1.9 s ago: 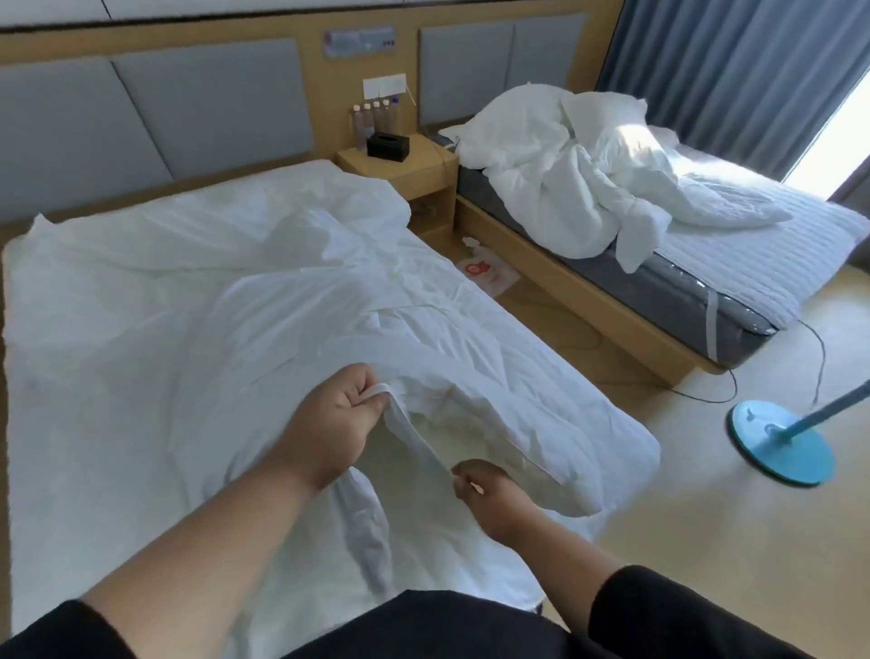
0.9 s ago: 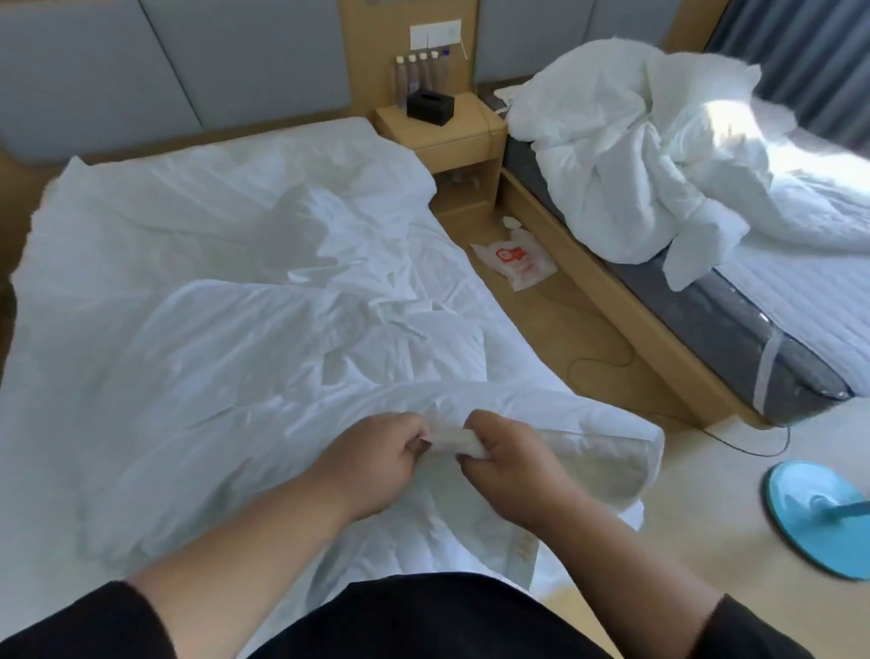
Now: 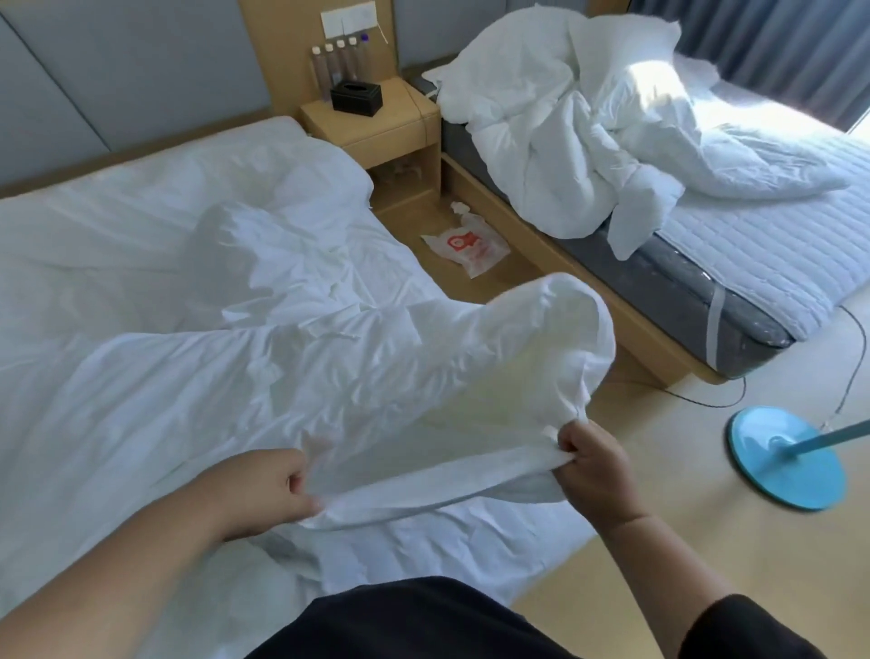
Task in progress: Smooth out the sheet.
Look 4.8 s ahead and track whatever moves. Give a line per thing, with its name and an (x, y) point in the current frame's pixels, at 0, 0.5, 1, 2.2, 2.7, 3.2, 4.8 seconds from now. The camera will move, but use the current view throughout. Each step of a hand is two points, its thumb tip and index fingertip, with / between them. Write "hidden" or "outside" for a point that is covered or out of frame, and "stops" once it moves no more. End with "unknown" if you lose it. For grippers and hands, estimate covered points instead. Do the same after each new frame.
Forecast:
white duvet in its cover: (265, 360) (278, 291) (264, 348) (223, 393) (240, 371) (255, 351) (245, 361)
left hand: (325, 497)/(291, 497) (500, 337)/(547, 262) (442, 464)/(453, 392) (401, 439)/(400, 397) unknown
right hand: (566, 464)/(571, 451) (540, 467)/(525, 455) (523, 453)/(506, 440) (532, 496)/(503, 495) unknown

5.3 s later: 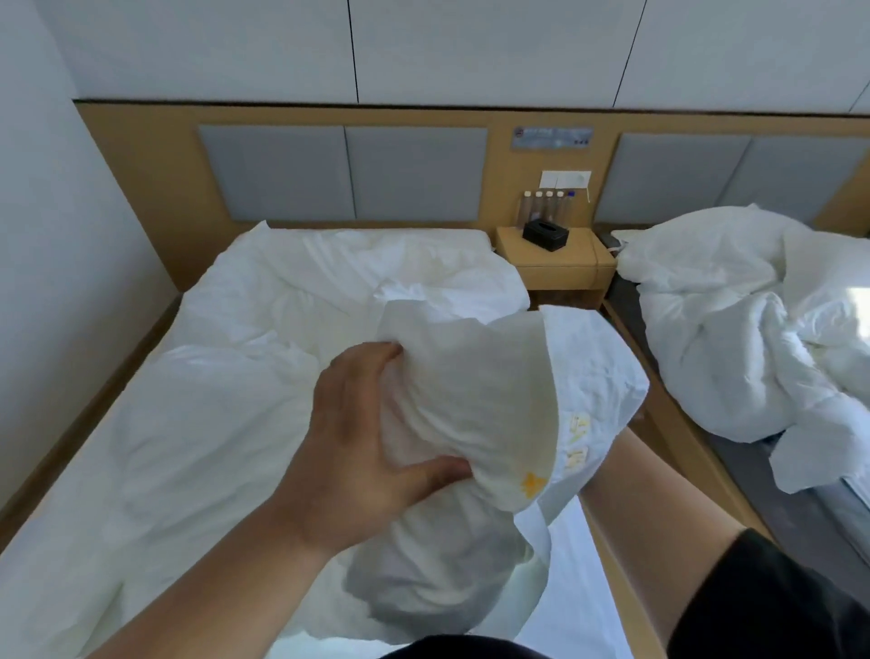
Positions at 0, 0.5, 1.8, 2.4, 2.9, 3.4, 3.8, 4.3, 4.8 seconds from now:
white duvet in its cover: (279, 394) (291, 413) (334, 382) (351, 385) (407, 321) (347, 429) stops
left hand: (475, 475)/(411, 346) (386, 524)/(372, 489) (462, 493)/(469, 497) (420, 501)/(392, 478) (550, 279)/(549, 285) (424, 534)/(423, 540) (336, 594)/(342, 597) outside (325, 570)/(329, 528)

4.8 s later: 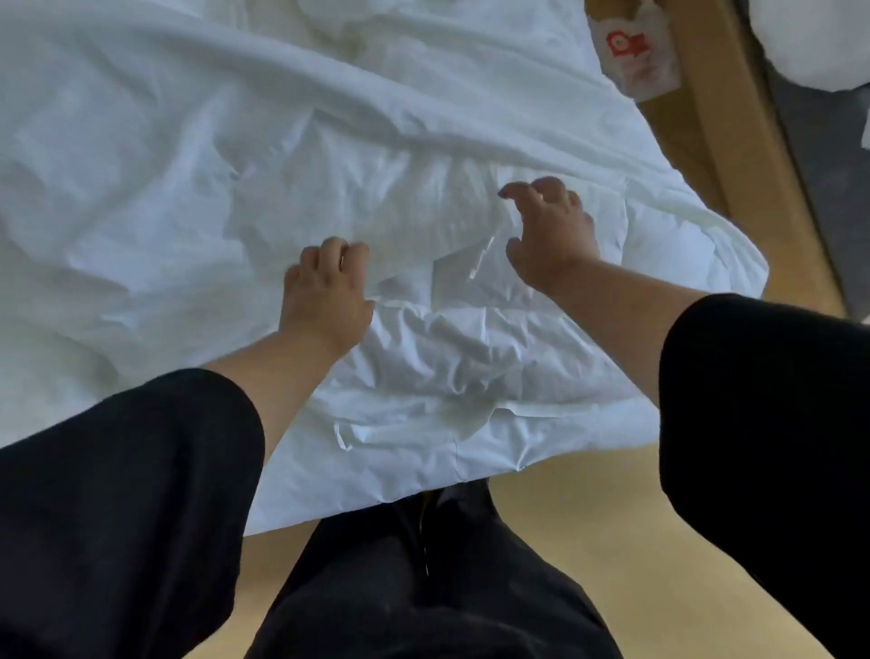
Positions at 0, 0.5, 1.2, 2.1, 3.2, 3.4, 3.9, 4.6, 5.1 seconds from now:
white duvet in its cover: (340, 136) (335, 128) (310, 182) (146, 215) outside outside (472, 109) stops
left hand: (360, 309)/(349, 260) (306, 260)/(312, 261) (182, 530)/(186, 509) (34, 383)/(37, 412) unknown
right hand: (524, 241)/(507, 191) (499, 203)/(506, 221) (478, 428)/(493, 418) (116, 469)/(138, 439) outside outside outside outside outside

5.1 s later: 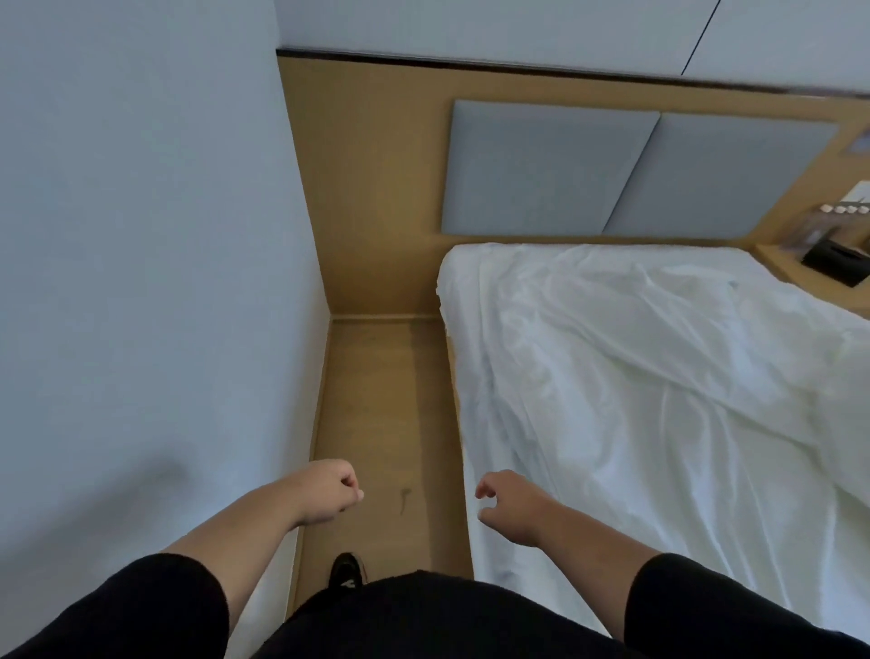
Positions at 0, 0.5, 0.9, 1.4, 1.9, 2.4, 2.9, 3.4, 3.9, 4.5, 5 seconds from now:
white duvet in its cover: (707, 435) (707, 435) (707, 435) (707, 435) (707, 435) (605, 283) (597, 196) (581, 237) (605, 447) stops
left hand: (360, 490)/(354, 500) (415, 305)/(405, 310) (433, 212)/(424, 216) (477, 205)/(474, 204) (526, 238)/(524, 240) (532, 256)/(531, 262) (496, 188)/(486, 191) (434, 212)/(430, 211) (483, 234)/(487, 243) (483, 266)/(488, 278) (484, 343)/(499, 351)
right hand: (482, 509)/(475, 491) (493, 356)/(494, 351) (511, 254)/(510, 256) (540, 247)/(544, 255) (525, 256)/(535, 266) (531, 271)/(534, 279) (522, 216)/(519, 216) (472, 215)/(478, 226) (507, 255)/(516, 258) (458, 341)/(455, 355) (497, 466)/(486, 461)

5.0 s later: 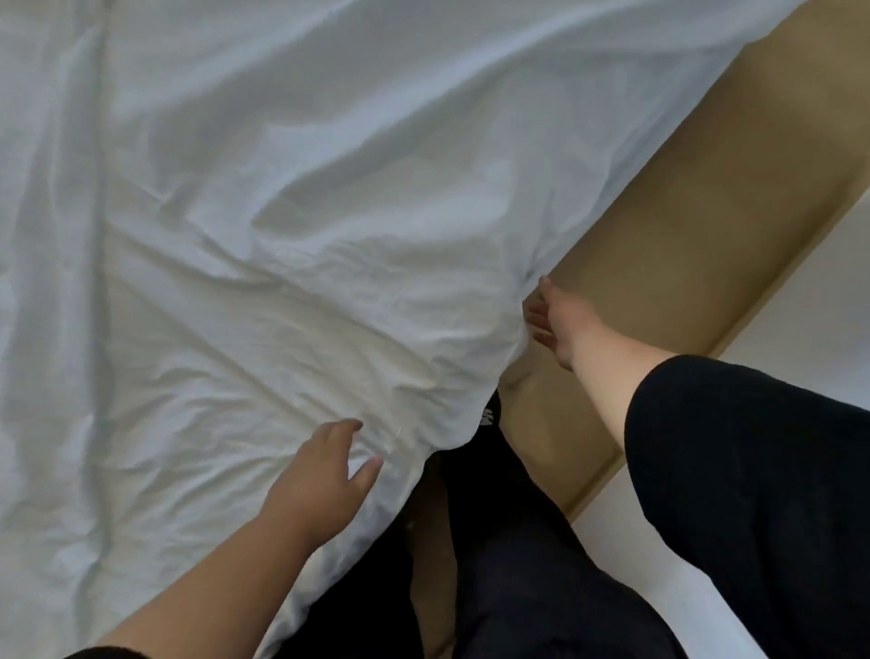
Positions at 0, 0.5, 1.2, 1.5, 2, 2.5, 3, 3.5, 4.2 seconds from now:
white duvet in its cover: (285, 217) (348, 240) (389, 249) (355, 268) (363, 291) (356, 276) (437, 136) outside outside
left hand: (380, 452)/(358, 416) (432, 348)/(413, 362) (447, 386)/(410, 419) (424, 446)/(413, 440) (382, 423)/(370, 396) (368, 445)/(381, 442) (493, 279)/(499, 258) (709, 56)/(638, 90) outside/(670, 25)
right hand: (538, 275)/(527, 300) (532, 223)/(507, 237) (660, 238)/(666, 228) (586, 275)/(594, 291) (478, 349)/(483, 335) (532, 369)/(548, 375) (671, 238)/(658, 244) (708, 108)/(683, 107) (783, 149)/(772, 160)

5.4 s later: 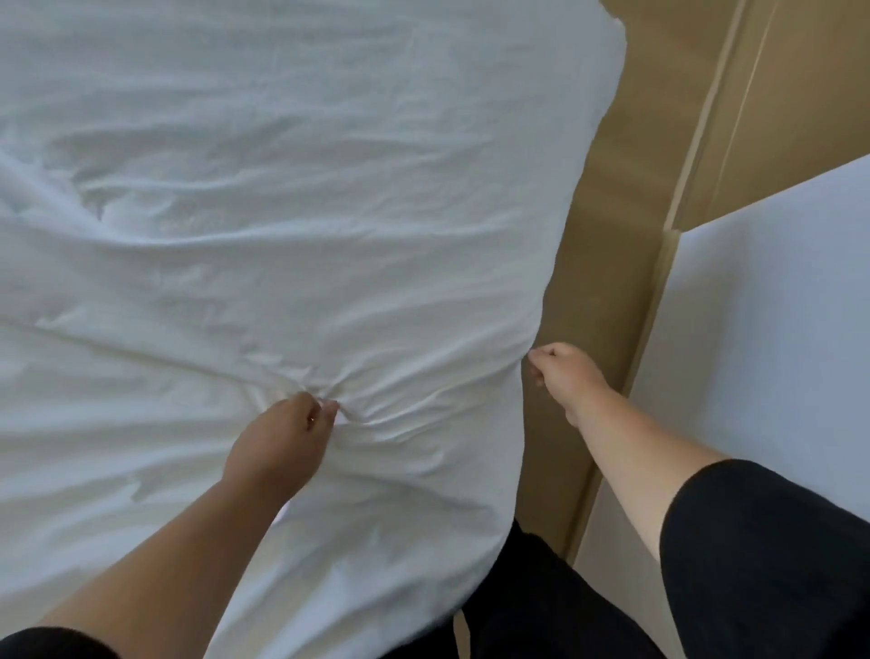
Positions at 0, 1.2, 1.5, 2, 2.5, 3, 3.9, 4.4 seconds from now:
white duvet in its cover: (272, 272) (281, 120) (177, 171) stops
left hand: (329, 397)/(317, 428) (446, 235)/(436, 253) (463, 214)/(459, 228) outside outside outside outside outside
right hand: (533, 349)/(528, 359) (627, 152)/(636, 170) (631, 93)/(644, 113) outside outside outside outside outside

